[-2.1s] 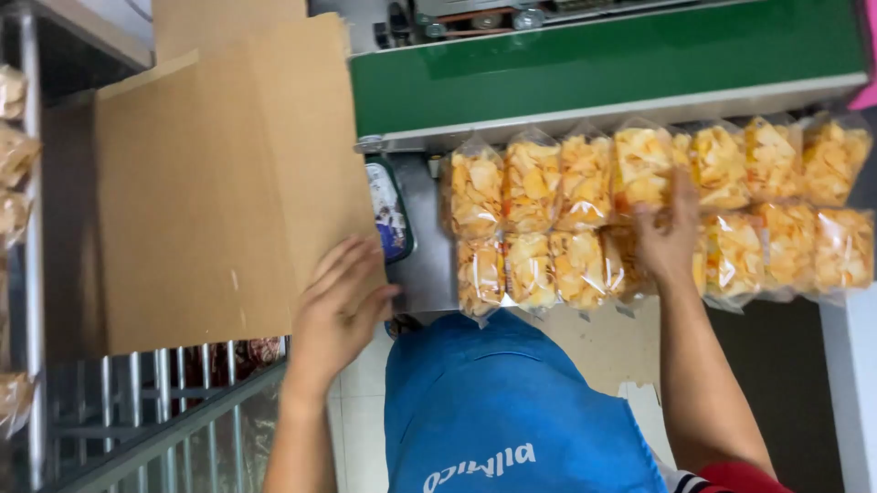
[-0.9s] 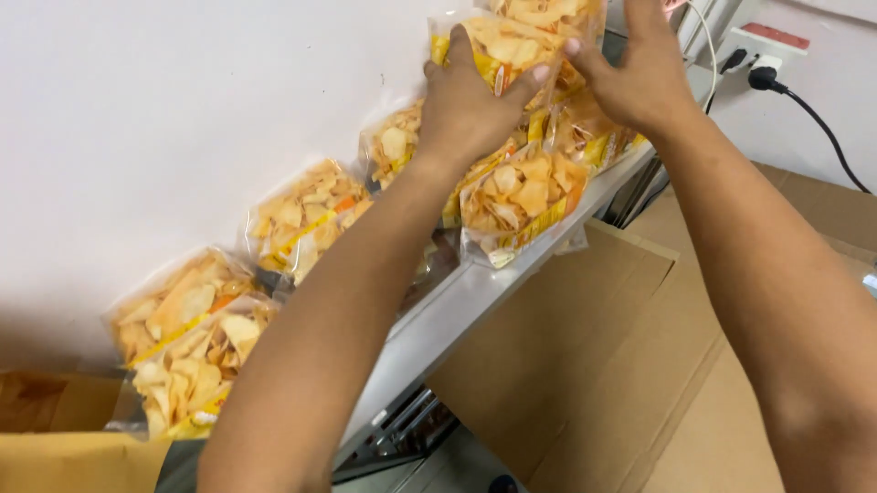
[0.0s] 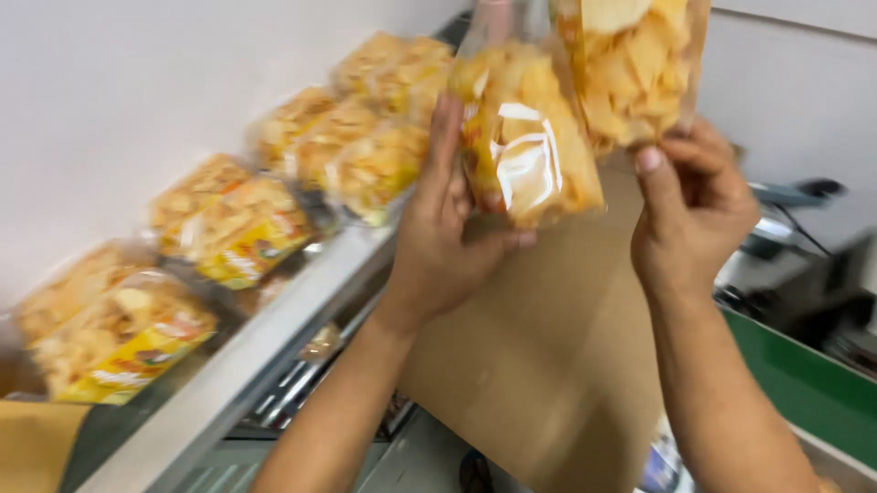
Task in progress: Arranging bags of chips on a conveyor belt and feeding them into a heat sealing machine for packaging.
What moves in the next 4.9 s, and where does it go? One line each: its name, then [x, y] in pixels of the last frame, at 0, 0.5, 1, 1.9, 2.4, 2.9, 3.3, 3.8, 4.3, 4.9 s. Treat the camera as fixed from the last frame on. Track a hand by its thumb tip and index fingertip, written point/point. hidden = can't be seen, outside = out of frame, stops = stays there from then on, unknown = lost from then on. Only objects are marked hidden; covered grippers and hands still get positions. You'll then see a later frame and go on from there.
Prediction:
clear bag of chips: [528, 137] outside outside outside outside hidden hidden hidden hidden outside
clear bag of chips: [630, 66] outside outside outside outside hidden hidden hidden hidden outside
clear bag of chips: [123, 340] [123, 340] [123, 340] [123, 340] [123, 340] [123, 340] [123, 340] [158, 349] [159, 339] outside
clear bag of chips: [249, 233] [249, 233] [249, 233] [249, 233] [249, 233] [249, 233] [249, 233] [269, 237] [311, 277] outside
left hand: [534, 240]/[454, 110] outside/[867, 452] outside outside outside [612, 455]/[597, 406] [202, 410]/[136, 382] [174, 383]/[143, 323] [179, 385]/[141, 304] outside
right hand: [651, 150]/[662, 150] outside outside outside outside outside [567, 413]/[558, 356] [297, 259]/[244, 193] [329, 336]/[335, 249] outside

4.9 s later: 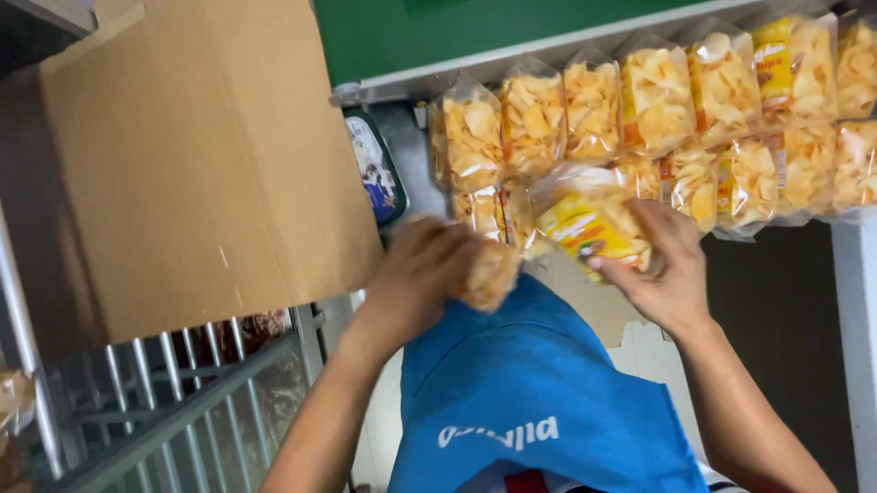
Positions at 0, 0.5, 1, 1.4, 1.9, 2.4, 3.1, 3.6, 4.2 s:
clear bag of chips: [480, 271] [506, 236] [498, 235] [515, 233] [495, 265] [498, 226] [512, 229] [514, 231] [519, 225]
clear bag of chips: [592, 226] [572, 217] [566, 220] [572, 218] [582, 264] [576, 215] [580, 213] stops
left hand: [462, 274]/[473, 249] [494, 251]/[487, 213] [508, 269]/[454, 210] [515, 274]/[485, 213] [467, 267]/[498, 254] [496, 234]/[455, 213] [513, 242]/[467, 212] [509, 239]/[470, 217] [528, 248]/[484, 217]
right hand: [587, 265]/[625, 205] [551, 271]/[589, 215] [544, 266]/[595, 210] [539, 262]/[619, 201] [646, 277]/[583, 252] [576, 227]/[596, 182] [579, 238]/[617, 192] stops

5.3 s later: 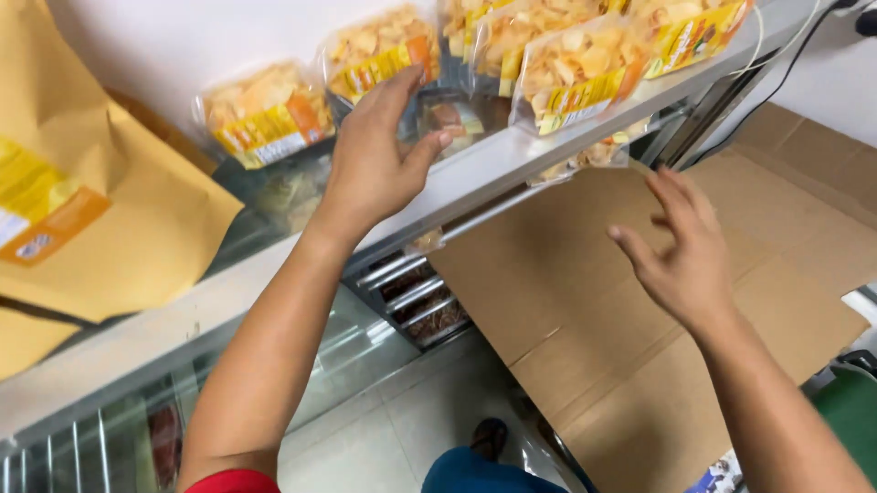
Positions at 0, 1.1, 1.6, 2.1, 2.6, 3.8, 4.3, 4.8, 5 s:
clear bag of chips: [582, 75] hidden outside outside outside stops
clear bag of chips: [528, 34] outside outside outside outside stops
clear bag of chips: [381, 52] hidden hidden hidden hidden [407, 53] [425, 53] [695, 433] outside
clear bag of chips: [692, 27] hidden hidden hidden hidden [684, 17] [804, 156] outside outside
right hand: [614, 233]/[648, 180] outside outside outside outside [604, 54]/outside [861, 218]/[872, 171] outside outside

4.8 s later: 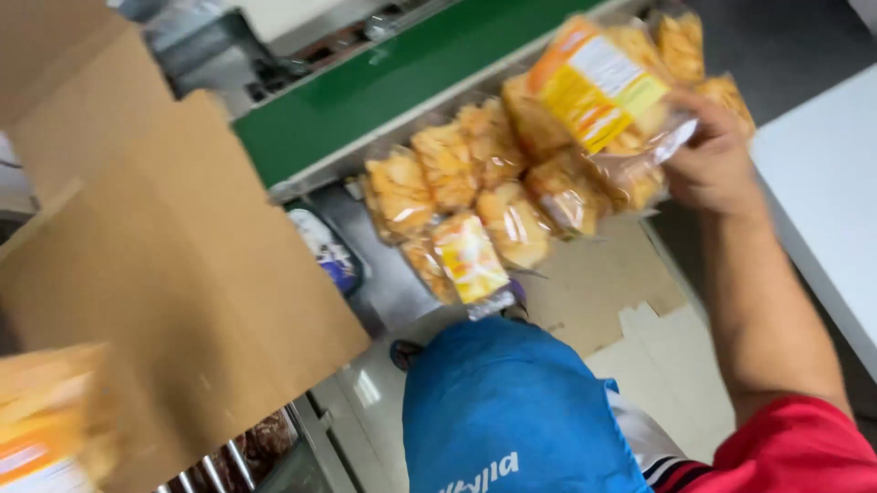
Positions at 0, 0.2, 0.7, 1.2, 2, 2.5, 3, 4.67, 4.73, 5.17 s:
clear bag of chips: [157, 402] [326, 299] [542, 229] [603, 205] [587, 185] stops
clear bag of chips: [603, 89] [727, 105] [670, 131] [675, 128] [681, 102] hidden hidden hidden [641, 150] [641, 150]
clear bag of chips: outside outside outside outside outside outside outside hidden [224, 392] [583, 205]
clear bag of chips: outside outside outside outside outside outside outside [764, 49] [807, 37] [712, 29]
right hand: [642, 148]/[659, 102] [745, 160]/[767, 108] [703, 167]/[695, 139] [707, 175]/[721, 131] [683, 130]/[725, 81] [621, 87]/[645, 43] [199, 367]/[125, 341] [775, 105]/[823, 32] [806, 91]/[844, 27] [729, 72]/[709, 43]

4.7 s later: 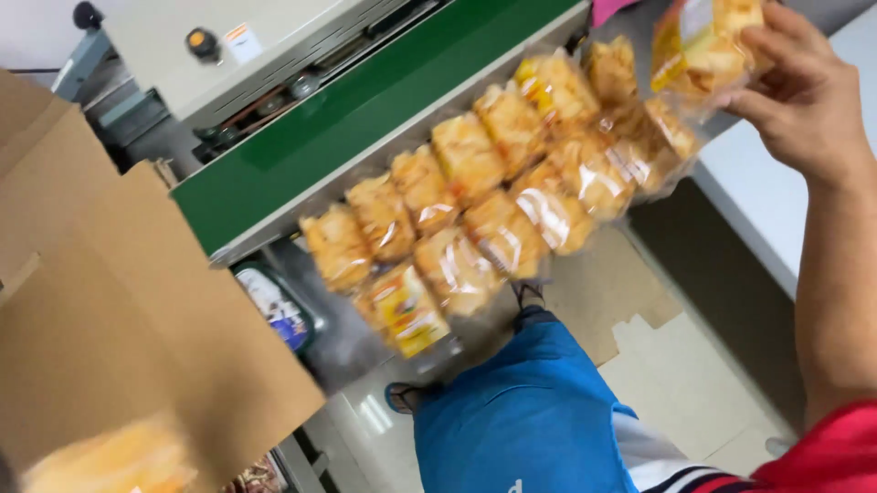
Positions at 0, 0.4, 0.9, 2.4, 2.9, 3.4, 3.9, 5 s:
clear bag of chips: [112, 463] [472, 248] [680, 134] hidden hidden hidden hidden hidden
clear bag of chips: [706, 48] [620, 53] [606, 48] stops
clear bag of chips: hidden hidden hidden hidden hidden outside outside [500, 299]
clear bag of chips: outside outside outside outside outside outside outside [598, 252]
left hand: [244, 461]/[156, 398] [496, 293]/[412, 202] [654, 174]/[709, 80] outside outside outside outside [473, 361]/[474, 366]
right hand: [721, 100]/[746, 33] [665, 81]/[640, 53] [699, 191]/[670, 91] [401, 243]/[361, 199] [48, 480]/outside outside outside [641, 275]/[614, 225]

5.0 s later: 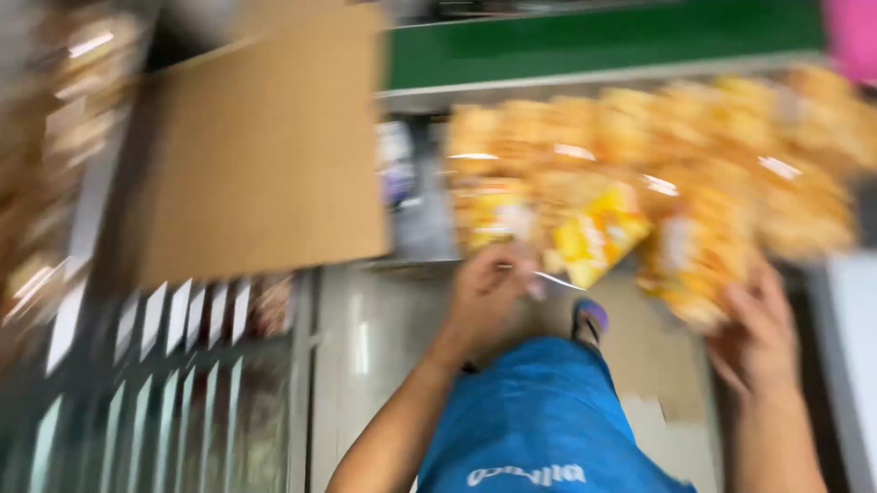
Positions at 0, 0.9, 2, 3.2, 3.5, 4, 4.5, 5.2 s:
clear bag of chips: [592, 230] outside outside stops
clear bag of chips: [702, 253] outside outside stops
left hand: [533, 267]/[529, 273] outside [851, 207]/[829, 152] outside outside outside outside [691, 384]/[644, 382]
right hand: [730, 293]/[730, 246] outside outside outside outside outside outside outside/[862, 359]

